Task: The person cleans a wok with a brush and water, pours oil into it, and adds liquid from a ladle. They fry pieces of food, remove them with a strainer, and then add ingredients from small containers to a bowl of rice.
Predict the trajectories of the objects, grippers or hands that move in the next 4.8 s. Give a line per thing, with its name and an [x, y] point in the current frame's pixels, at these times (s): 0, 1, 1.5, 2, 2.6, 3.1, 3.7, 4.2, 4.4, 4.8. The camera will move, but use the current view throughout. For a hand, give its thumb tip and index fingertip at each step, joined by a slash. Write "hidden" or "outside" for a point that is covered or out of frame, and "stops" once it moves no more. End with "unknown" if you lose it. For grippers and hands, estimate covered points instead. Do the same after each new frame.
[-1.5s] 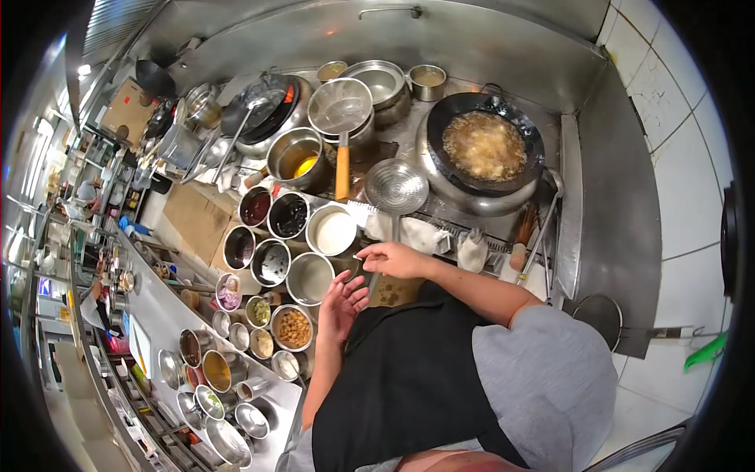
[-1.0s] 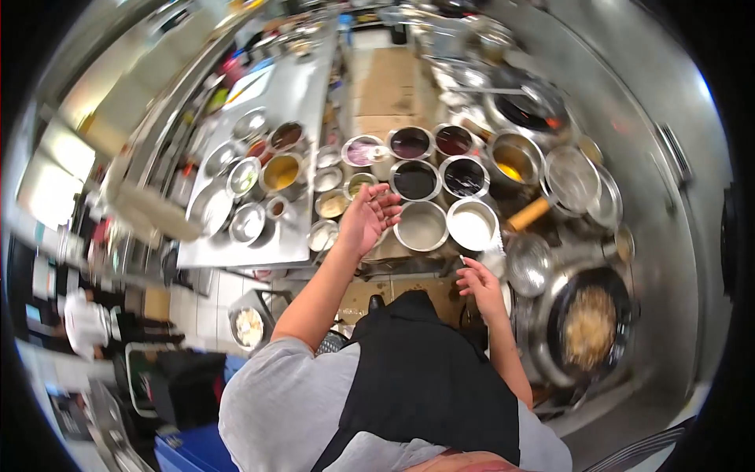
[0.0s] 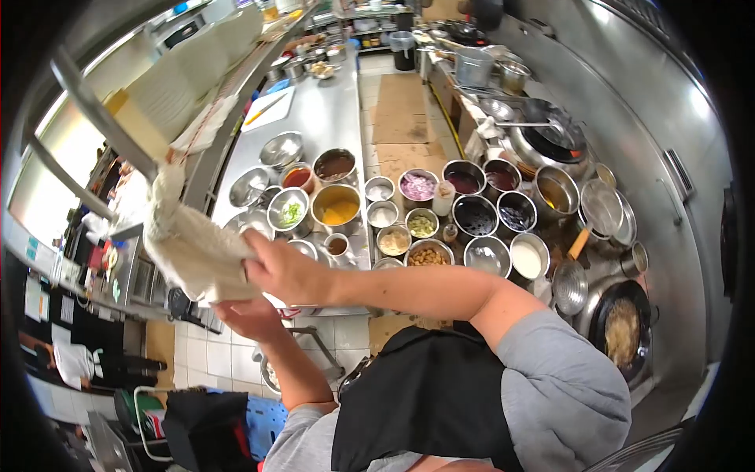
mesh strainer with wooden handle: [598, 215] [600, 215] [653, 264] [649, 358] [641, 331] [643, 337] [633, 344] [644, 330] [654, 340] [641, 340]
off-white towel: [196, 248] [272, 242] [272, 242] hidden hidden hidden hidden hidden hidden hidden
left hand: [209, 303]/[215, 266] [526, 259]/[526, 255] [566, 332]/[569, 324] [587, 325]/[590, 321] [576, 322]/[579, 319] [581, 326]/[583, 322] [574, 325]/[576, 320] stops
right hand: [249, 268]/[246, 247] [580, 235]/[571, 238] [633, 326]/[636, 317] [615, 399]/[628, 394] [602, 384]/[614, 380] [603, 393]/[617, 387] [606, 384]/[610, 378] [607, 382]/[618, 379] [614, 387]/[625, 385] [611, 380]/[618, 378]

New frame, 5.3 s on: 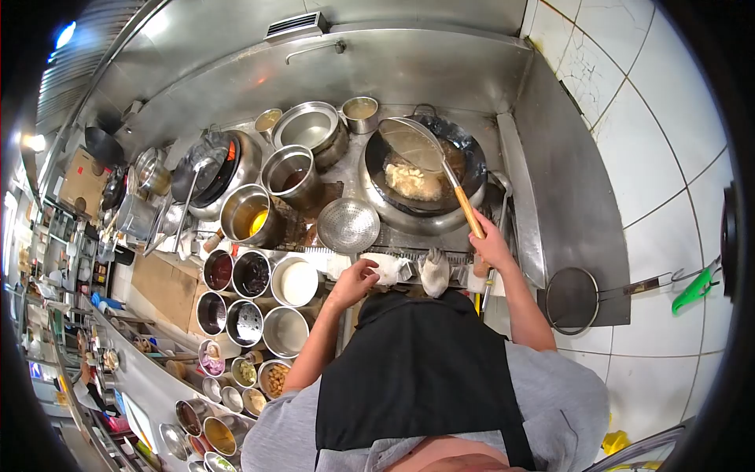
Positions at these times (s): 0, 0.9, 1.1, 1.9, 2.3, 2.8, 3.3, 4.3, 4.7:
mesh strainer with wooden handle: [420, 150] [462, 140] [441, 157] [464, 134] [427, 146] [489, 116] [472, 135] [450, 133] [458, 167]
right hand: [472, 238]/[473, 210] [488, 214]/[493, 190] [478, 227]/[480, 210] [484, 206]/[492, 185] [463, 209]/[463, 194] [499, 187]/[505, 166] [499, 210]/[507, 188] [477, 213]/[484, 191] [497, 233]/[495, 218]

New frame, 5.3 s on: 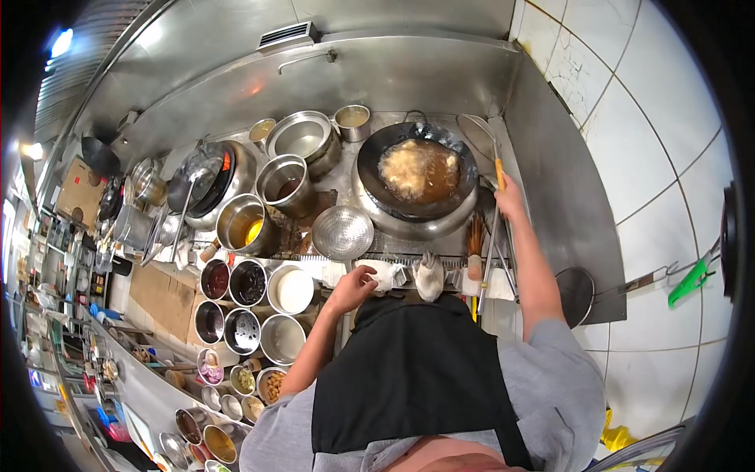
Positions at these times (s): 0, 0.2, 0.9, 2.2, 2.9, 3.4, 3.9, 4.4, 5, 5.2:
mesh strainer with wooden handle: [481, 143] [477, 129] [453, 142] [425, 157] [424, 172] [424, 154] [401, 168] [458, 145] [423, 156] [428, 155]
left hand: [375, 284]/[373, 274] [372, 284]/[370, 275] [375, 284]/[373, 275] [420, 223]/[419, 222] [386, 268]/[383, 255] [360, 265]/[365, 278] [372, 267]/[372, 259] [368, 275]/[367, 265] [374, 273]/[374, 263] [376, 271]/[375, 261]
right hand: [497, 189]/[503, 165] [495, 205]/[502, 186] [474, 209]/[480, 191] [477, 244]/[478, 216] [461, 230]/[456, 217] [466, 239]/[470, 214] [461, 257]/[462, 226] [479, 216]/[487, 197] [470, 237]/[473, 213] [474, 239]/[477, 214]

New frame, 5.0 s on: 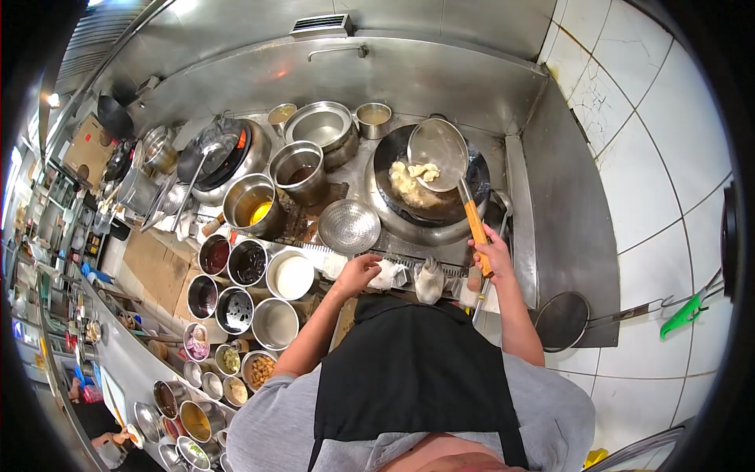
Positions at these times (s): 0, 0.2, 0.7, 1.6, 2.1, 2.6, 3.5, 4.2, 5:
mesh strainer with wooden handle: [442, 162] [447, 161] [468, 175] [455, 149] [446, 159] [437, 154] [447, 168] [483, 152] [489, 147]
right hand: [477, 246]/[482, 224] [480, 249]/[487, 226] [482, 247]/[489, 231] [476, 228]/[482, 209] [468, 219]/[471, 205] [475, 244]/[480, 220] [478, 232]/[475, 219] [508, 216]/[507, 202] [501, 229]/[511, 211]

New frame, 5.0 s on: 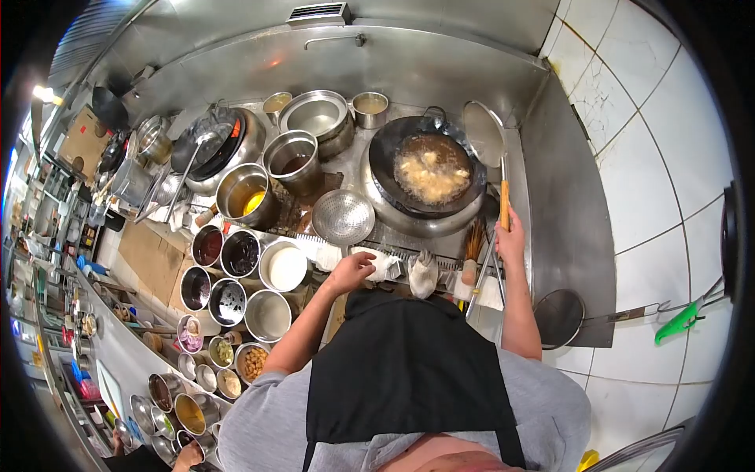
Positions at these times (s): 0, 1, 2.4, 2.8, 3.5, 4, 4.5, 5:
mesh strainer with wooden handle: [487, 140] [444, 145] [437, 194] [439, 190] [445, 174] [443, 188] [441, 187] [441, 182]
left hand: [374, 269]/[373, 259] [374, 269]/[375, 259] [388, 271]/[389, 261] [391, 274]/[392, 264] [403, 293]/[399, 283] [387, 300]/[384, 288] [357, 310]/[354, 299] [342, 319]/[339, 307]
right hand: [497, 224]/[508, 206] [470, 230]/[477, 208] [461, 294]/[462, 267] [462, 288]/[463, 262] [477, 261]/[476, 241] [472, 273]/[478, 251] [473, 258]/[483, 244] [485, 273]/[481, 279]

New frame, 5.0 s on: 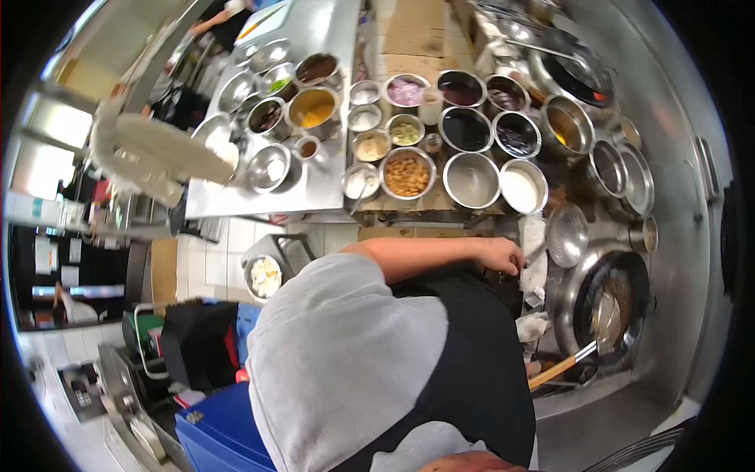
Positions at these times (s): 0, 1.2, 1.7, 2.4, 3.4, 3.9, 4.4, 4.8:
left hand: [513, 274]/[519, 266] [651, 159]/[664, 137] unknown
right hand: [530, 383]/[523, 380] [578, 334]/[581, 329] [552, 258]/[555, 251] [544, 193]/[545, 185] [544, 180]/[544, 170] [554, 188]/[555, 179] [572, 251]/[575, 244] [556, 359]/[565, 359]

